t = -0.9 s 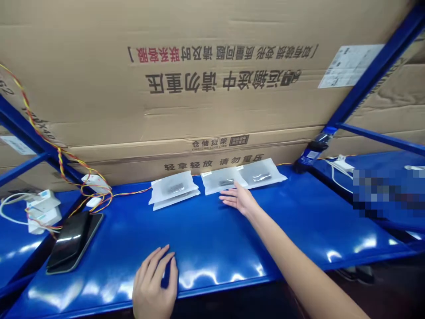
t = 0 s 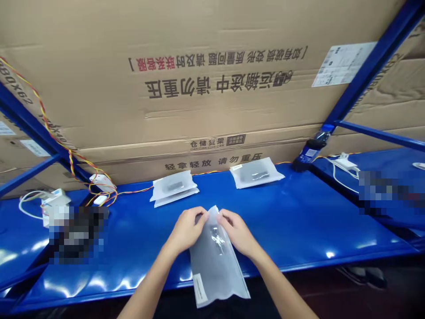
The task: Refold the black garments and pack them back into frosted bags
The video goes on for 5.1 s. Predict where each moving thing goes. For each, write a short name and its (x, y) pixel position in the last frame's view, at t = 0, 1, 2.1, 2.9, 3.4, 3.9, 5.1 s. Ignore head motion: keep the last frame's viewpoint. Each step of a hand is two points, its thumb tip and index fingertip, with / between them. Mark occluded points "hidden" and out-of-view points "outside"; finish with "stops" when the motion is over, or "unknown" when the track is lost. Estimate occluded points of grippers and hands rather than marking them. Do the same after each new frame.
frosted plastic bag with label: (216, 260) (203, 242) (168, 248) (163, 237) stops
black garment: hidden hidden (219, 218) (225, 220) (226, 227) (229, 223) (239, 241)
left hand: (210, 213)/(212, 223) (198, 197)/(196, 210) (164, 208)/(166, 210) (215, 233)/(215, 217) (216, 235)/(218, 220) (196, 230)/(199, 217) (216, 237)/(219, 235)
right hand: (214, 216)/(218, 226) (223, 233)/(219, 237) (227, 212)/(232, 214) (236, 208)/(233, 207) (232, 225)/(236, 208) (263, 211)/(266, 204) (279, 233)/(271, 226)

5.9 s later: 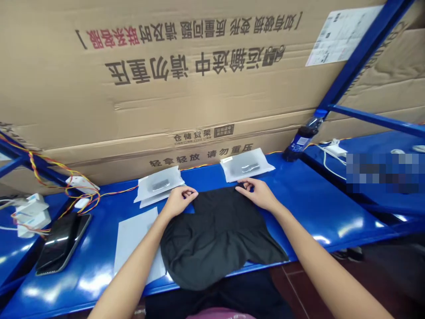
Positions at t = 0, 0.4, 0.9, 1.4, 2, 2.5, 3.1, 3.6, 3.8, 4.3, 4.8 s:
frosted plastic bag with label: (136, 244) (136, 244) (136, 244) (136, 244) (136, 244) (136, 244) (136, 244) (136, 244) (136, 244) (127, 250) (152, 248)
black garment: (219, 235) (219, 234) (224, 231) (219, 237) (222, 225) (223, 225) (207, 229) (219, 228) (209, 228) (199, 232) (209, 269)
left hand: (200, 192)/(198, 194) (201, 192)/(198, 192) (197, 220)/(204, 224) (193, 285)/(194, 278) (185, 213)/(185, 217) (208, 242)/(210, 228) (195, 256)/(201, 246) (193, 265)/(203, 259) (196, 268)/(206, 262) (158, 241)/(146, 232) (149, 271)/(176, 252)
right hand: (235, 185)/(237, 184) (238, 183)/(239, 183) (260, 208)/(256, 211) (285, 266)/(266, 255) (264, 211)/(261, 206) (257, 206)/(259, 204) (227, 219)/(228, 216) (240, 213)/(250, 217) (221, 222)/(220, 221) (190, 255)/(192, 219) (225, 278)/(193, 261)

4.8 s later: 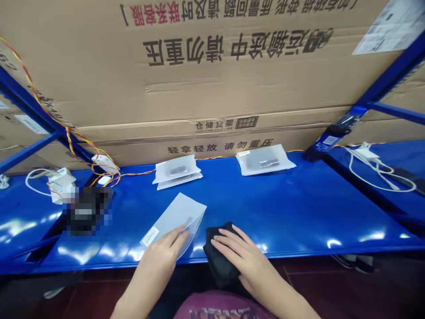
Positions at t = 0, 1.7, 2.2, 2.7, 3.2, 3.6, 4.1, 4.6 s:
frosted plastic bag with label: (175, 223) (211, 205) (214, 216) (210, 217) (212, 227) (215, 181) (214, 165) (215, 166)
left hand: (168, 245)/(192, 231) (197, 231)/(209, 219) (192, 239)/(203, 237) (199, 245)/(210, 244) (185, 248)/(194, 253) (186, 227)/(188, 216) (191, 229)/(196, 225) (193, 229)/(197, 226)
right hand: (237, 261)/(209, 241) (207, 212)/(195, 195) (224, 245)/(216, 240) (222, 246)/(209, 241) (248, 216)/(236, 206) (236, 182)/(215, 173) (227, 168)/(229, 160) (283, 154)/(290, 159)

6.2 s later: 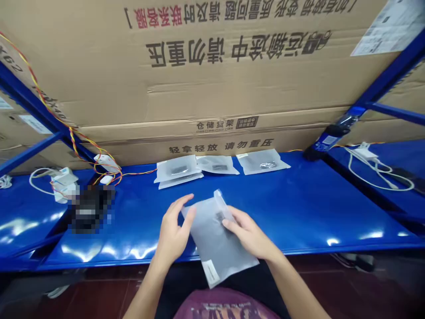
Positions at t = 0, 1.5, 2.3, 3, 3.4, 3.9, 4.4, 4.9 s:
frosted plastic bag with label: (219, 239) (203, 228) (170, 229) (153, 222) stops
black garment: hidden hidden (221, 211) (240, 208) (229, 210) (230, 205) (234, 203) (239, 209)
left hand: (193, 208)/(195, 199) (200, 191)/(199, 199) (164, 194)/(164, 195) (221, 216)/(222, 204) (211, 215)/(212, 205) (197, 208)/(197, 201) (196, 211)/(200, 215) (207, 207)/(208, 199)
right hand: (223, 220)/(217, 218) (215, 217)/(213, 223) (229, 207)/(235, 199) (263, 198)/(270, 191) (238, 211)/(243, 198) (263, 198)/(270, 192) (285, 208)/(285, 208) (281, 230)/(290, 240)

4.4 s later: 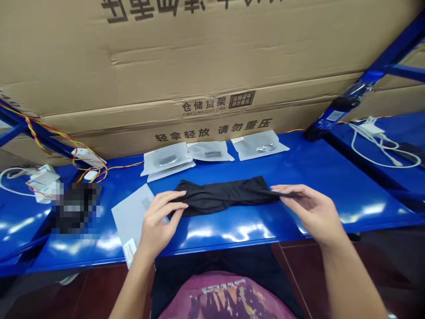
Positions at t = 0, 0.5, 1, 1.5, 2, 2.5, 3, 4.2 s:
black garment: (224, 195) (230, 200) (228, 212) (229, 224) (226, 209) (227, 209) (231, 214) (232, 201)
left hand: (183, 207)/(187, 211) (196, 200)/(198, 191) (189, 240)/(193, 254) (207, 200)/(209, 201) (206, 174)/(204, 174) (208, 176)/(204, 175) (208, 190)/(208, 191) (194, 189)/(198, 185)
right hand: (280, 197)/(280, 195) (275, 220)/(284, 229) (284, 234)/(280, 236) (272, 193)/(265, 190) (250, 170)/(250, 165) (249, 169)/(252, 168) (274, 180)/(271, 178) (264, 191)/(266, 186)

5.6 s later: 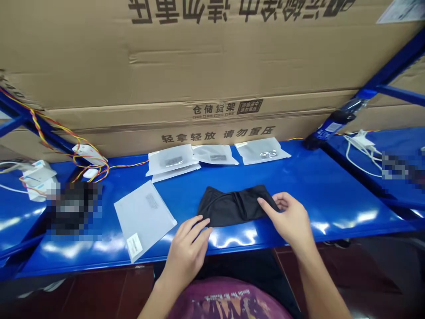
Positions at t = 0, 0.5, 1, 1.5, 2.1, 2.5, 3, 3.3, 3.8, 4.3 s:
frosted plastic bag with label: (144, 220) (144, 220) (146, 219) (187, 212) (232, 209) (208, 202) (208, 196) (209, 196) (216, 204) (214, 213)
black garment: (236, 206) (226, 205) (228, 217) (275, 218) (230, 238) hidden hidden hidden hidden hidden
left hand: (205, 237)/(215, 231) (189, 224)/(194, 219) (162, 206)/(161, 211) (179, 230)/(196, 222) (209, 228)/(235, 202) (201, 226)/(243, 203) (200, 215)/(231, 204) (197, 215)/(218, 210) (193, 234)/(205, 231) (199, 238)/(207, 241)
right hand: (260, 197)/(270, 204) (214, 214)/(210, 209) (218, 246)/(220, 205) (274, 217)/(265, 203) (236, 233)/(217, 224) unknown

